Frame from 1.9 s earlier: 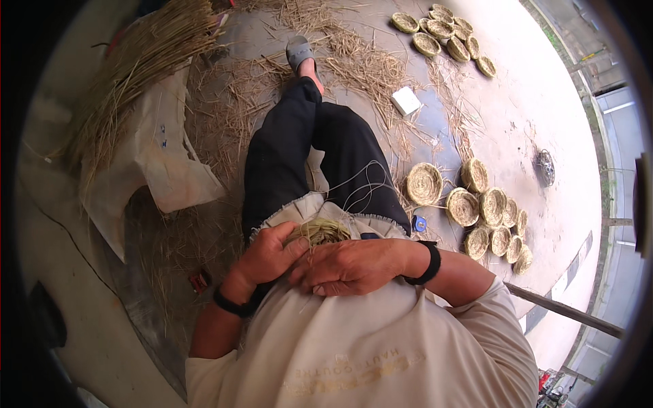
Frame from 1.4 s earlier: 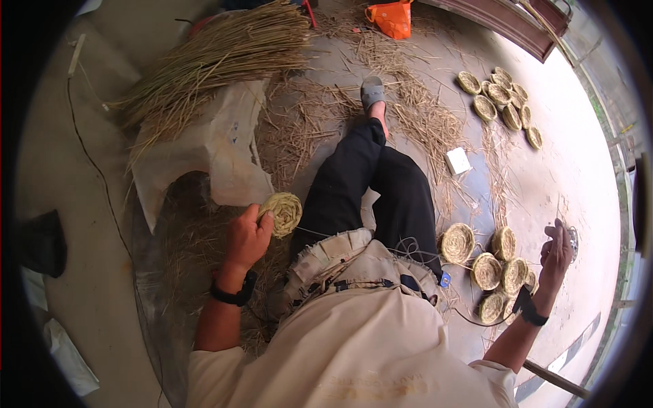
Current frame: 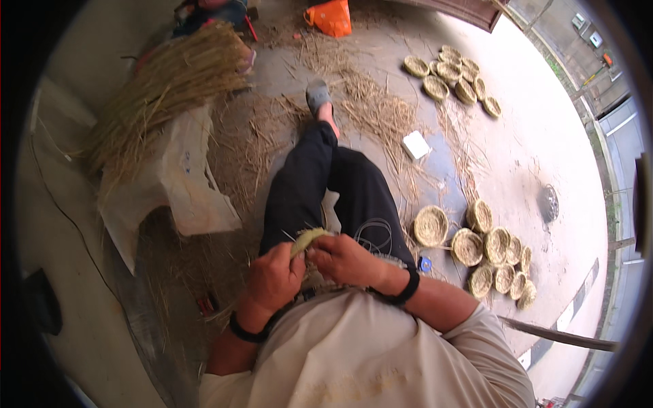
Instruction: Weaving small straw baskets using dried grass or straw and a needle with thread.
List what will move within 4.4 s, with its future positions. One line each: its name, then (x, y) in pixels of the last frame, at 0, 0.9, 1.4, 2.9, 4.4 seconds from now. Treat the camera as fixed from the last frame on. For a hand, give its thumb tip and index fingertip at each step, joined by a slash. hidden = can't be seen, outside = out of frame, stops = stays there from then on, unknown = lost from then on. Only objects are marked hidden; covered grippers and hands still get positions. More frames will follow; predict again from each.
partly woven coiled straw basket: (309, 241) (345, 269) (219, 239) (337, 286) (325, 261)
long needle with thread: (287, 236) (326, 201) hidden (331, 251) hidden
left hand: (298, 254)/(290, 252) (331, 275)/(323, 271) (214, 247)/(207, 246) (318, 279)/(324, 261) (309, 257)/(307, 259)
right hand: (310, 256)/(312, 262) (321, 223)/(320, 220) (482, 158)/(474, 154) (342, 258)/(342, 264) (389, 255)/(376, 248)

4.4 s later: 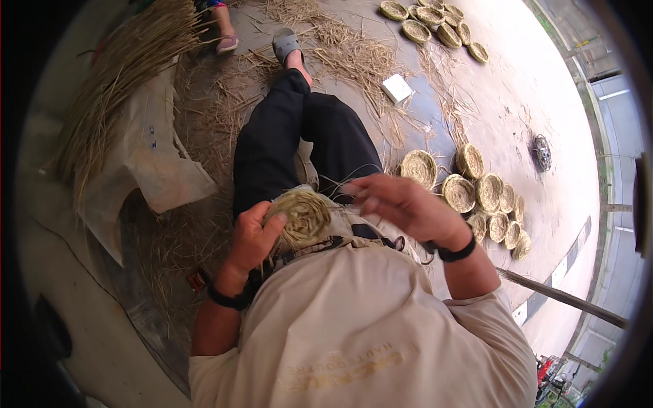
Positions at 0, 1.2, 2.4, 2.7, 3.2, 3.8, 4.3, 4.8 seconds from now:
partly woven coiled straw basket: (301, 218) (286, 202) (298, 213) (311, 218) (268, 205) (242, 230) (306, 239) (308, 240)
long needle with thread: hidden (293, 217) (277, 192) (285, 172) hidden hidden (353, 172) (304, 205)
left hand: (282, 216)/(281, 218) (272, 208)/(265, 206) (290, 224)/(280, 215) (305, 235)/(298, 227) (258, 218)/(246, 217) (230, 234)/(225, 222) (289, 235)/(297, 208) (283, 233)/(289, 216)
right hand: (370, 206)/(354, 199) (312, 239)/(315, 228) (307, 199)/(315, 195) (292, 186)/(299, 186) (399, 118)/(373, 113) (433, 126)/(418, 112) (351, 197)/(346, 212) (313, 223)/(330, 221)

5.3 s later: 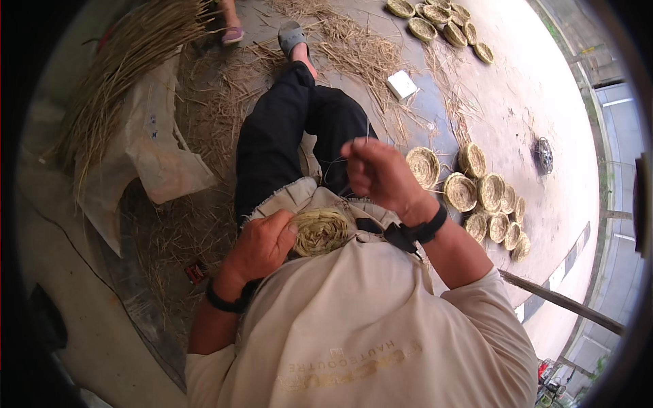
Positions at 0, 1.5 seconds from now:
partly woven coiled straw basket: (320, 232) (273, 197)
long needle with thread: (367, 133) (284, 209)
left hand: (294, 227)/(294, 222) (256, 199)/(249, 204)
right hand: (345, 151)/(335, 168) (302, 219)/(301, 218)

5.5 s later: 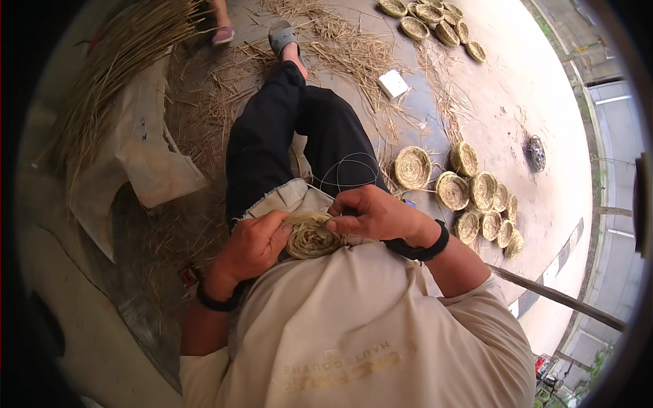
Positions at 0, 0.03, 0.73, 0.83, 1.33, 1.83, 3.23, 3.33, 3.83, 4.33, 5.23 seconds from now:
partly woven coiled straw basket: (312, 236) (313, 235) (310, 220) (308, 213) (256, 191) (281, 200) (321, 225) (319, 223) (205, 210) (172, 227) (303, 238)
long needle with thread: (323, 193) (324, 190) (302, 289) (307, 281) (297, 245) (288, 211) (288, 131) (282, 146) (455, 75) (421, 99) (353, 151)
left hand: (289, 228)/(290, 222) (292, 227)/(292, 221) (294, 220)/(291, 214) (293, 215)/(290, 214) (238, 189)/(235, 192) (263, 201)/(257, 198) (305, 226)/(292, 223) (305, 228)/(293, 224) (200, 217)/(190, 215) (168, 225)/(161, 229) (296, 228)/(306, 204)
right hand: (329, 228)/(334, 221) (331, 228)/(336, 222) (308, 283)/(299, 281) (315, 269)/(304, 265) (477, 146)/(468, 134) (308, 227)/(307, 224) (286, 172)/(284, 167) (285, 173)/(285, 174) (482, 92)/(470, 85) (550, 121)/(545, 110) (337, 189)/(325, 199)

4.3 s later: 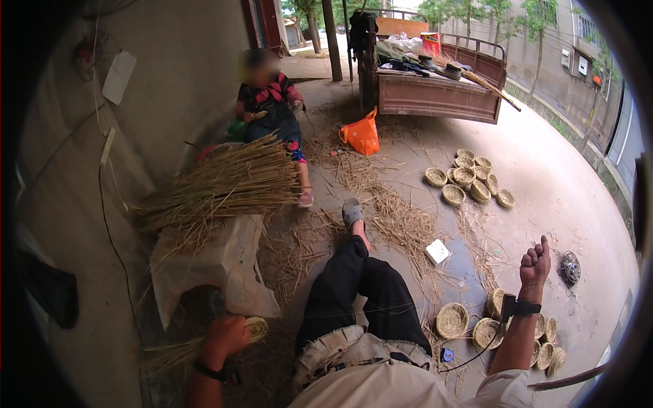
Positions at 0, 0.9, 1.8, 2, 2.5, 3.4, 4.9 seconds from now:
partly woven coiled straw basket: (253, 329) (357, 355) (416, 285) (437, 271) (386, 297) (386, 298) hidden
long needle with thread: (441, 264) (397, 302) hidden hidden hidden hidden hidden
left hand: (251, 327)/(244, 327) (353, 348)/(362, 334) (287, 297)/(284, 279) (271, 282)/(269, 269) (255, 221)/(254, 212) (248, 199)/(248, 196) (258, 218)/(259, 210)
right hand: (547, 239)/(543, 232) (385, 325)/(376, 333) (431, 270)/(420, 275) (448, 269)/(433, 270) (403, 286)/(391, 295) (402, 286)/(389, 295) unknown

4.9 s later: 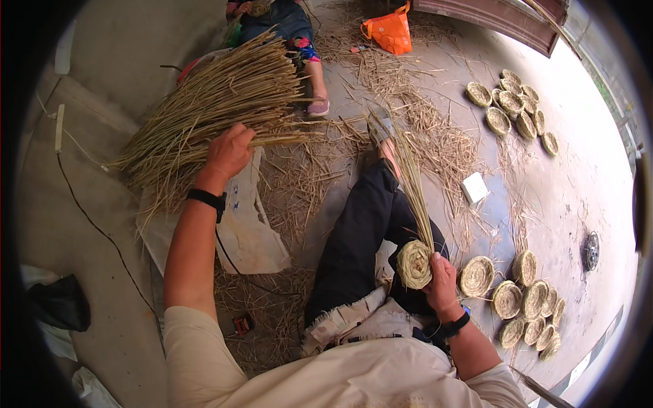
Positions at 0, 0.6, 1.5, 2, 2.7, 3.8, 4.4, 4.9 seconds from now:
partly woven coiled straw basket: hidden (413, 261) (466, 275) (417, 294) (405, 297) (394, 334) stops
small bunch of dried straw: (245, 142) (212, 110) (342, 297) (342, 307) (337, 305) (338, 322) (318, 306) (316, 304)
left hand: (251, 148)/(250, 138) (237, 110)/(227, 97) (365, 296)/(357, 294) (378, 303)/(370, 298) (375, 305)/(372, 298) (381, 329)/(378, 317) (366, 316)/(365, 302) (368, 317)/(358, 312)

